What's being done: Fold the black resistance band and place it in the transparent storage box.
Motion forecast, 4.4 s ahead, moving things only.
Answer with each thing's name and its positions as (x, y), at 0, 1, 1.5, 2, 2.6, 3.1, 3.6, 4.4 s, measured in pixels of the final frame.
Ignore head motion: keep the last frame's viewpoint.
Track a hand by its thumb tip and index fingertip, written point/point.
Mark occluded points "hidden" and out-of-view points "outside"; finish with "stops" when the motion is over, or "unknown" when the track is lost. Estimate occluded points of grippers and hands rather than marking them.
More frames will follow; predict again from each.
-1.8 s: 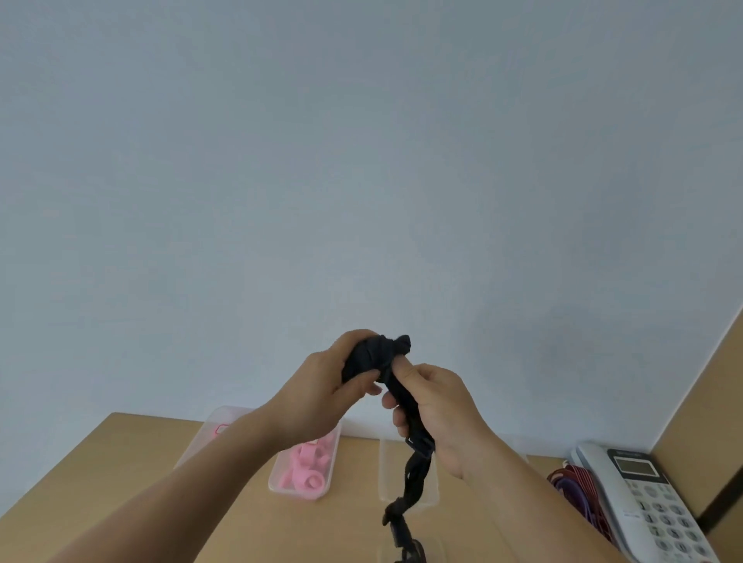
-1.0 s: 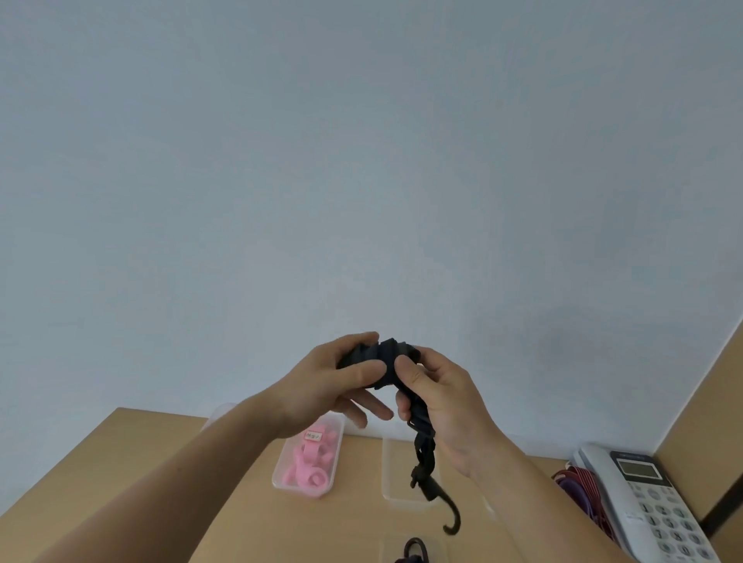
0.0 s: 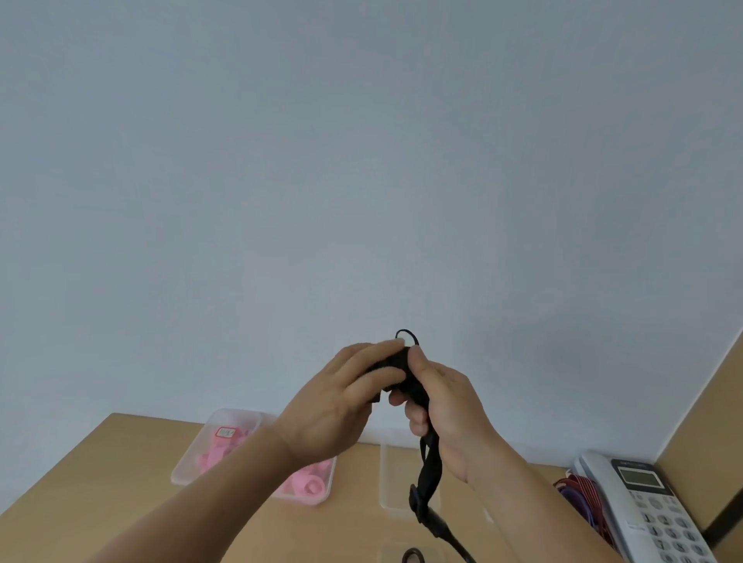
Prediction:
black resistance band with hooks: (406, 376) (405, 366) (397, 376) (399, 376) (390, 383) (381, 383) (350, 369) (348, 394)
left hand: (363, 385)/(402, 364) (369, 382)/(393, 346) (381, 379)/(395, 360) (389, 383)/(402, 359) (383, 394)/(382, 350) (379, 381)/(389, 351) (338, 357)/(358, 367) (342, 386)/(360, 368)
right hand: (410, 345)/(389, 384) (409, 373)/(375, 384) (404, 364)/(383, 380) (405, 359)/(382, 365) (385, 370)/(366, 402) (393, 380)/(388, 392) (407, 367)/(411, 349) (371, 377)/(359, 379)

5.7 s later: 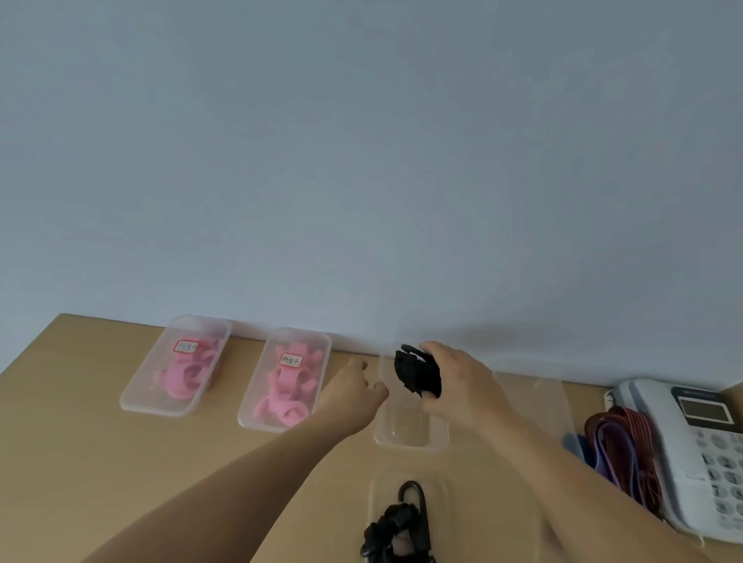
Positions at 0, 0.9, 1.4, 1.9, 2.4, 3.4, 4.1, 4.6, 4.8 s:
black resistance band with hooks: (418, 371) (405, 394) (404, 389) (409, 382) (412, 385) (415, 387) (411, 398) stops
black resistance band with hooks: (398, 529) (398, 529) (398, 529) (398, 529) (398, 529) (398, 529) (398, 529) (395, 555) (395, 552)
left hand: (380, 382)/(364, 361) (377, 394)/(381, 378) (381, 390)/(377, 369) (403, 404)/(393, 374) (398, 387)/(398, 357) (402, 398)/(398, 364) (359, 501)/(372, 457) (370, 537)/(373, 485) (363, 511)/(365, 465)
right hand: (424, 394)/(418, 350) (419, 379)/(405, 381) (421, 385)/(400, 371) (425, 399)/(409, 366) (425, 404)/(419, 372) (425, 393)/(421, 366) (403, 518)/(414, 496) (410, 546)/(422, 562) (417, 520)/(444, 549)

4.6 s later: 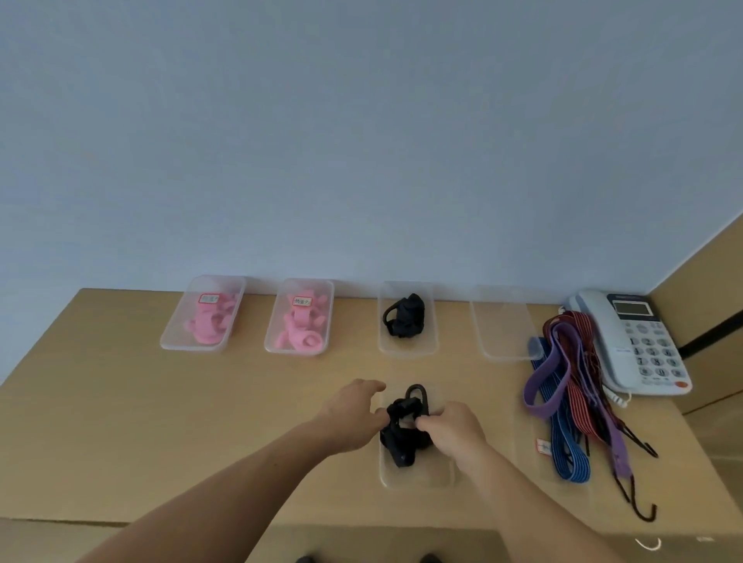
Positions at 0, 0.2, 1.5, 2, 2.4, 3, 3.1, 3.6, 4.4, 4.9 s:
black resistance band with hooks: (404, 430) (403, 412) (402, 263) (432, 228) (427, 235) (414, 217) (415, 221) (447, 262) (437, 251) (437, 243)
left hand: (384, 410)/(382, 380) (378, 387)/(374, 362) (398, 259)/(397, 230) (381, 229)/(391, 221) (380, 250)/(401, 245) (392, 188)/(405, 229) (402, 195)/(411, 239) (436, 245)/(422, 306) (429, 225)/(422, 258) (400, 220)/(402, 229)
right hand: (415, 422)/(426, 431) (419, 391)/(441, 405) (437, 228)/(452, 214) (443, 216)/(438, 238) (435, 242)/(444, 216) (435, 253)/(446, 282) (433, 261)/(437, 277) (456, 206)/(460, 235) (446, 203)/(427, 261) (442, 208)/(424, 247)

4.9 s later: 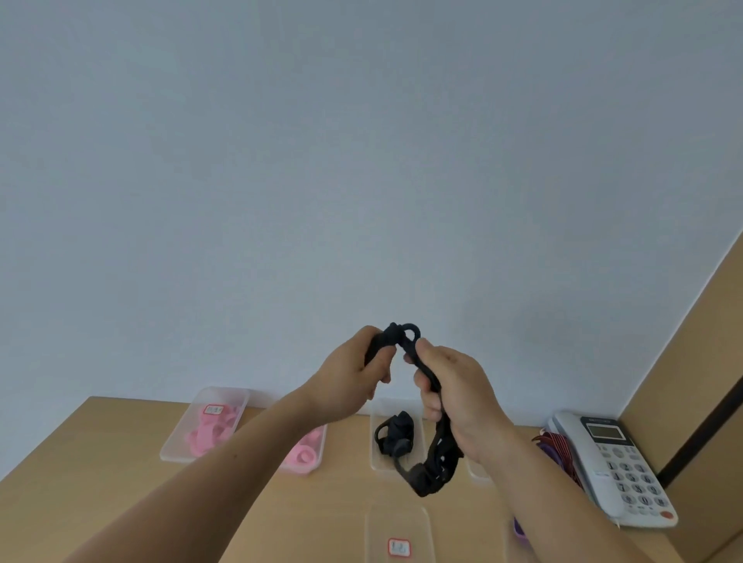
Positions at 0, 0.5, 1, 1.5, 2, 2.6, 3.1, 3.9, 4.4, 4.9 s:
black resistance band with hooks: (418, 366) (417, 361) (413, 353) (410, 361) (412, 349) (401, 352) (398, 351) (408, 352) (408, 350) (416, 344)
left hand: (389, 348)/(390, 354) (387, 372)/(407, 322) (401, 351)/(409, 347) (378, 374)/(395, 329) (403, 363)/(408, 376) (374, 342)/(373, 352) (373, 338)/(373, 336) (391, 348)/(395, 370) (372, 357)/(392, 334) (404, 363)/(407, 379)
right hand: (418, 341)/(407, 368) (423, 338)/(434, 364) (422, 336)/(407, 360) (409, 337)/(391, 368) (419, 332)/(402, 354) (403, 338)/(388, 372) (396, 344)/(378, 369) (406, 342)/(402, 385) (403, 332)/(392, 367) (412, 339)/(401, 363)

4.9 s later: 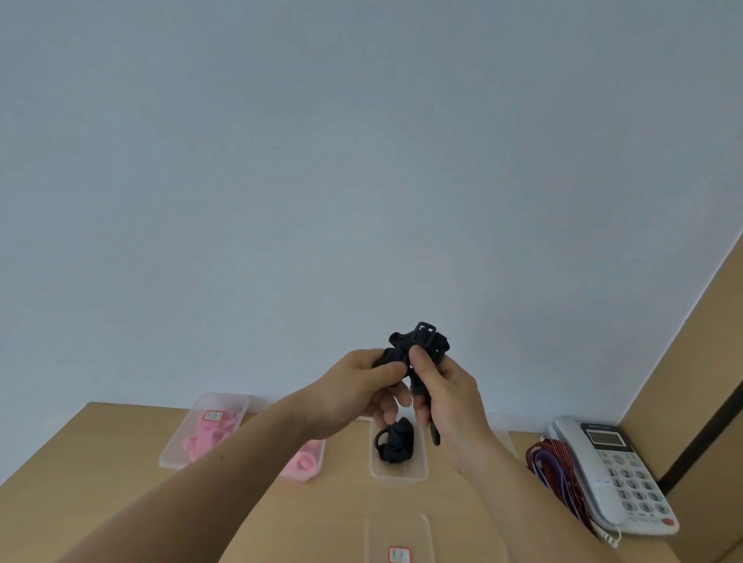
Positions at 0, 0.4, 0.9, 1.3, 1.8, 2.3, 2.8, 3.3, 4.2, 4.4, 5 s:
black resistance band with hooks: (418, 351) (420, 356) (399, 360) (369, 349) (370, 350) (384, 367) (388, 365) (383, 373) (380, 407) (386, 403) (394, 444)
left hand: (406, 369)/(408, 386) (389, 376)/(398, 339) (407, 381)/(415, 354) (373, 346)/(372, 346) (365, 336)/(380, 336) (378, 366)/(384, 374) (387, 381)/(380, 346) (384, 401)/(389, 378) (370, 401)/(375, 400) (381, 401)/(385, 401) (377, 453)/(374, 445)
right hand: (413, 346)/(403, 369) (415, 338)/(398, 372) (390, 350)/(409, 390) (396, 374)/(399, 360) (414, 364)/(424, 349) (407, 353)/(412, 339) (402, 341)/(394, 361) (367, 378)/(378, 351) (387, 408)/(383, 393) (393, 418)/(392, 390) (404, 447)/(387, 431)

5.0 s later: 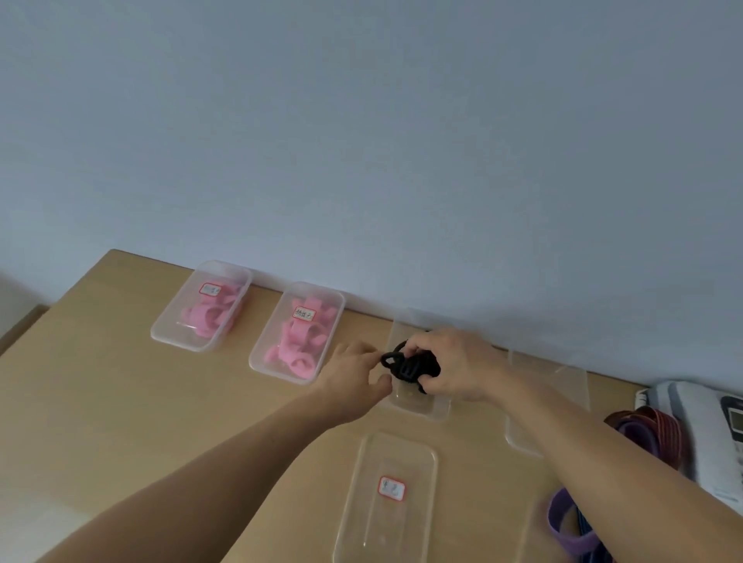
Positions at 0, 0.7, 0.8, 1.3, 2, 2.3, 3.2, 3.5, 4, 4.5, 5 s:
black resistance band with hooks: (412, 368) (409, 393) (414, 393) (419, 392) (426, 391) (428, 391) (415, 393) stops
transparent box lid with label: (388, 501) (388, 501) (388, 501) (388, 501) (388, 501) (388, 501) (388, 501) (376, 519) (379, 488) (407, 376) (419, 361)
left hand: (387, 376)/(388, 359) (391, 385)/(390, 363) (392, 384)/(391, 366) (396, 387)/(394, 387) (419, 376)/(424, 334) (415, 376)/(422, 335) (358, 432)/(377, 404) (341, 458)/(357, 433) (348, 436)/(354, 408) (376, 351)/(375, 362) (386, 343)/(390, 345)
right hand: (422, 381)/(403, 354) (430, 409)/(432, 402) (417, 402)/(415, 386) (422, 375)/(430, 371) (429, 375)/(439, 373) (431, 369)/(437, 370) (413, 463)/(433, 460) (372, 496)/(430, 493) (391, 454)/(406, 457) (426, 342)/(441, 343) (436, 337)/(456, 343)

